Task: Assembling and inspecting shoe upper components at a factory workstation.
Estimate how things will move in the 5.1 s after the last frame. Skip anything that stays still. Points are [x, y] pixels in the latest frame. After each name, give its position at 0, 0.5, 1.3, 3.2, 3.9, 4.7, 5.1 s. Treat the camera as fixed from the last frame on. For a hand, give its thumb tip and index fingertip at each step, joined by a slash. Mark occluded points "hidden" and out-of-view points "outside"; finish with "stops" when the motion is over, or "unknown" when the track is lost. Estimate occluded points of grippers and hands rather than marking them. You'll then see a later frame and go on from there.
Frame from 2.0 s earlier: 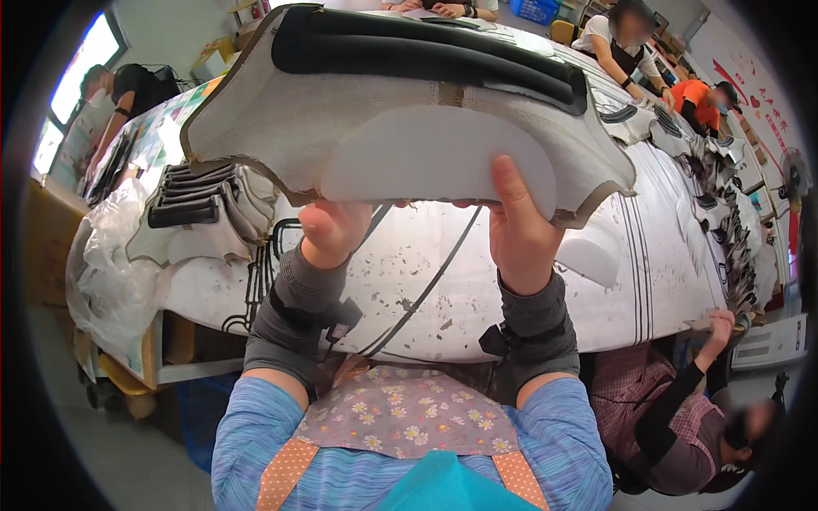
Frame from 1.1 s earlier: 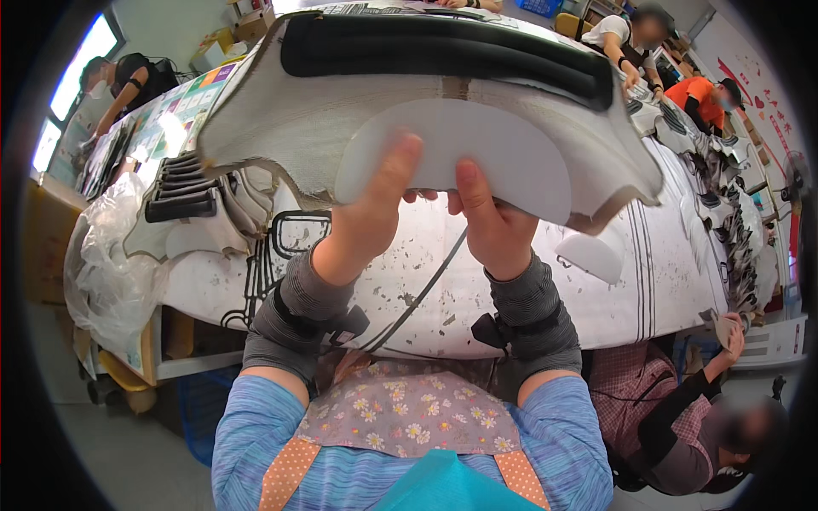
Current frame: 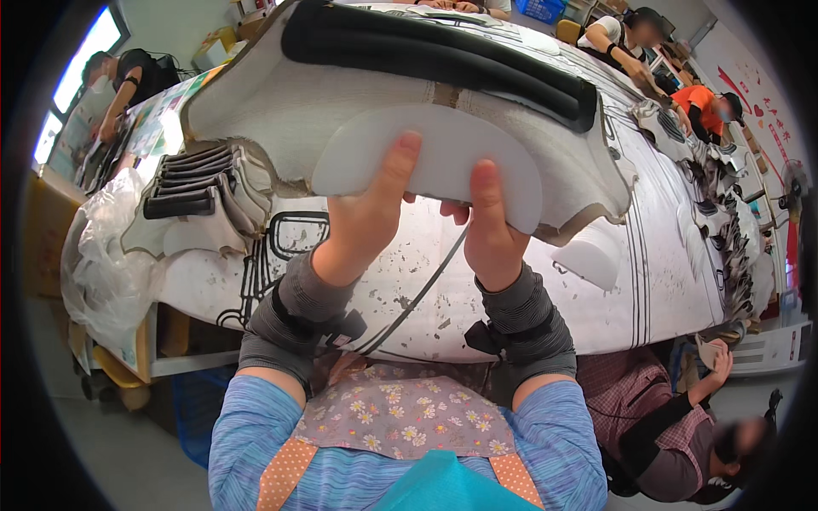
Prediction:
grey shoe upper with black collar and white insert: [435, 112] [443, 96] [418, 94] [386, 110] [374, 114] [386, 99] [433, 97]
left hand: [408, 140]/[420, 139] [360, 102]/[404, 120] [312, 135]/[322, 116] [383, 126]/[407, 113] [417, 161]/[419, 145] [424, 149]/[434, 144] [358, 100]/[363, 127]
right hand: [493, 160]/[458, 160] [501, 149]/[471, 157] [480, 171]/[462, 163] [413, 207]/[414, 167] [424, 209]/[427, 174] [461, 162]/[435, 161] [498, 143]/[477, 153]

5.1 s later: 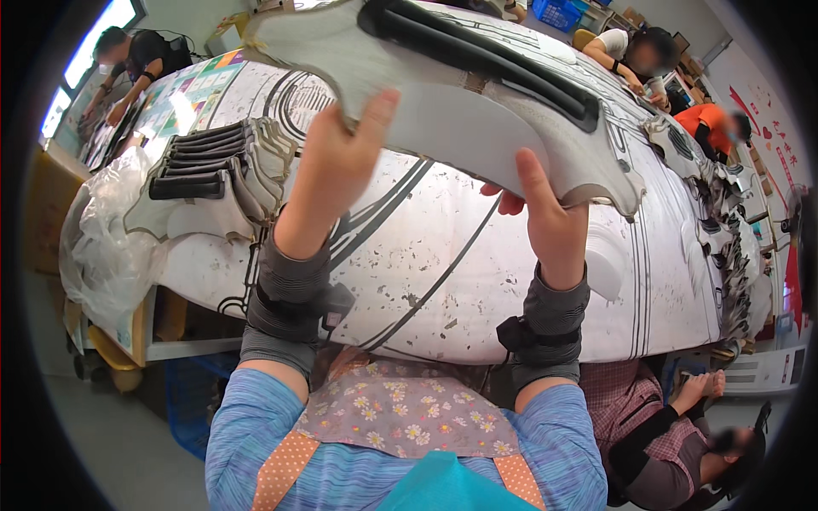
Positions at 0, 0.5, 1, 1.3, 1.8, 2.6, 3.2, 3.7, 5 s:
grey shoe upper with black collar and white insert: [463, 97] [483, 90] [469, 113] [451, 93] [457, 94] [247, 163] [190, 205] [181, 207] [186, 210]
left hand: [388, 93]/[388, 121] [428, 112]/[425, 125] [451, 151]/[441, 142] [418, 129]/[420, 124] [430, 129]/[416, 142] [201, 187]/[199, 178] [172, 224]/[173, 244] [194, 213]/[171, 205] [346, 130]/[337, 133]
right hand: [525, 148]/[501, 157] [525, 158]/[530, 145] [494, 156]/[509, 147] [499, 152]/[502, 136] [483, 154]/[487, 145] [417, 282]/[418, 240] [432, 261]/[425, 223] [433, 254]/[426, 218] [593, 282]/[614, 260]

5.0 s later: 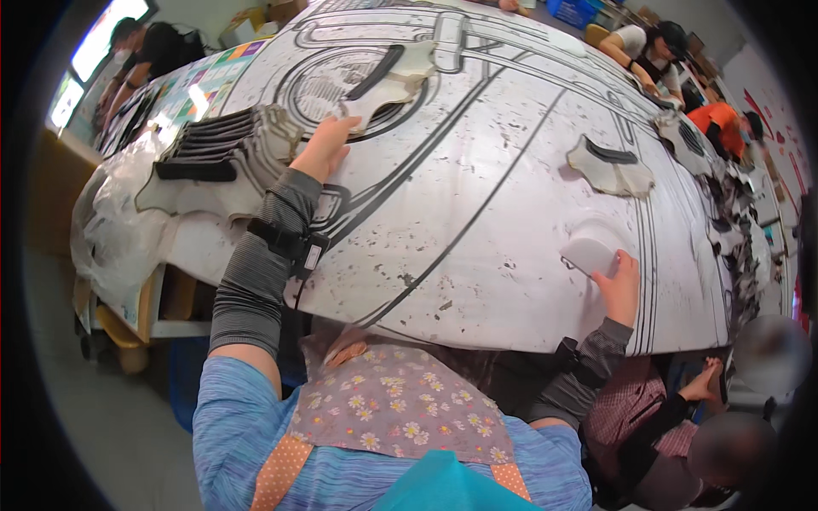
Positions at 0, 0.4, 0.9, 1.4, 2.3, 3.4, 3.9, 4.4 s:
grey shoe upper with black collar: [389, 86] [397, 81] [428, 171] [416, 212] stops
white semicircular heel insert: [591, 258] [588, 261] [583, 271] [505, 223] [411, 232] [408, 239] stops
left hand: [351, 116]/[343, 120] [358, 109]/[354, 109] [343, 188]/[350, 178] [327, 175]/[328, 139] [369, 238]/[333, 237] [369, 242]/[339, 238] stops
right hand: [597, 273]/[618, 252] [596, 286]/[621, 272] [602, 290]/[610, 290] [555, 248]/[553, 243] [444, 237]/[467, 258] [442, 251]/[463, 269] stops

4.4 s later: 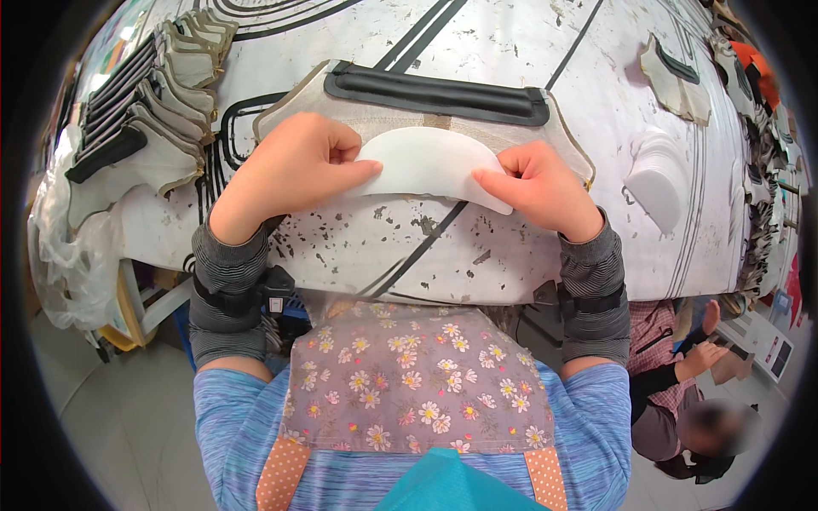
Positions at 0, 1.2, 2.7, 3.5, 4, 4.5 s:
grey shoe upper with black collar: [435, 123] [435, 123] [435, 123] [434, 105] [461, 113] [485, 115]
white semicircular heel insert: [429, 162] [431, 152] [431, 146] [412, 139] [395, 132] [401, 122]
left hand: [369, 167]/[323, 173] [377, 148]/[331, 154] [367, 139]/[321, 147] [373, 132]/[330, 140] [344, 119]/[318, 176] [355, 80]/[364, 111]
right hand: [481, 173]/[511, 197] [486, 162]/[502, 188] [484, 169]/[503, 175] [446, 143]/[453, 124] [380, 134]/[384, 116] [386, 111]/[395, 97]

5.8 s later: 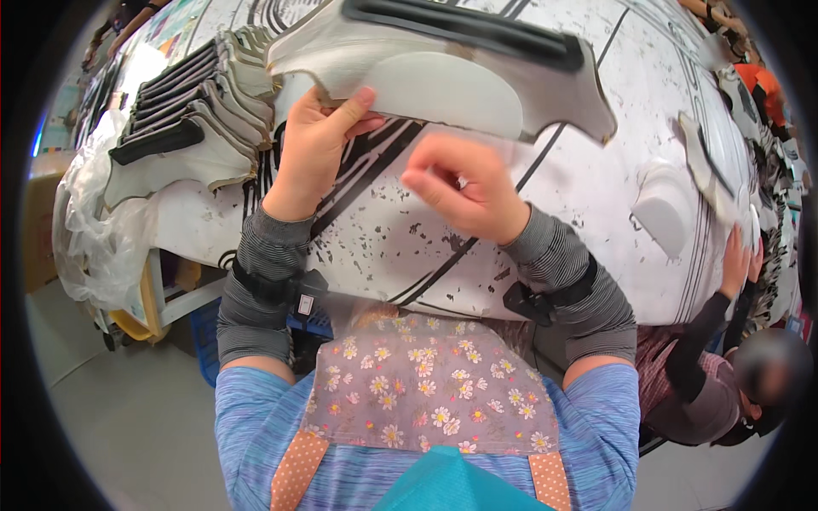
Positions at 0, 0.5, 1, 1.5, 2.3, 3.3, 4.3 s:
grey shoe upper with black collar: [447, 66] [435, 65] [440, 76] [444, 72] [448, 71] [446, 68] [415, 69]
white semicircular heel insert: [441, 93] [428, 101] [433, 108] [434, 111] [437, 110] [432, 109] [396, 107]
left hand: [369, 92]/[374, 83] [384, 101]/[407, 103] [412, 112]/[427, 126] [415, 113]/[423, 133] [422, 115]/[427, 137] [378, 93]/[406, 110] [339, 74]/[346, 61]
right hand: [410, 181]/[411, 164] [485, 90]/[462, 106] [455, 108]/[443, 125] [437, 131]/[427, 147] [447, 118]/[431, 139] [465, 113]/[443, 128] [450, 128]/[438, 147]

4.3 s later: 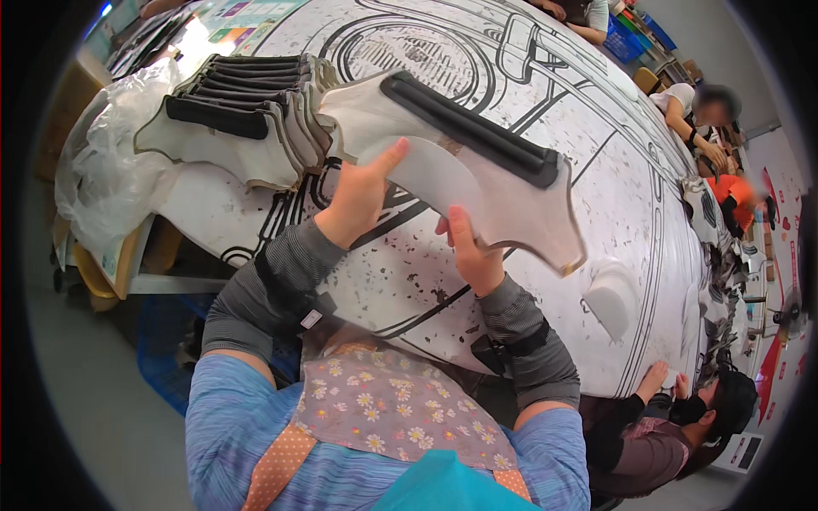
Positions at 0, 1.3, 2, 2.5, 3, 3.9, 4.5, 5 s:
grey shoe upper with black collar: [447, 153] [443, 159] [461, 157] [475, 160] [478, 170] [469, 162] [448, 152] [441, 164]
white semicircular heel insert: [428, 178] [438, 183] [449, 186] [463, 186] [469, 200] [457, 189] [433, 179] [434, 182]
left hand: [397, 138]/[402, 129] [428, 181]/[424, 171] [426, 177]/[427, 190] [423, 171]/[436, 181] [437, 202]/[451, 209] [441, 206]/[445, 204] [424, 182]/[429, 184] [415, 177]/[418, 187]
right hand: [463, 205]/[448, 217] [470, 195]/[472, 192] [522, 193]/[497, 193] [554, 221]/[493, 191] [503, 193]/[486, 195] [453, 203]/[441, 217] [486, 197]/[467, 206] [458, 208]/[461, 204]

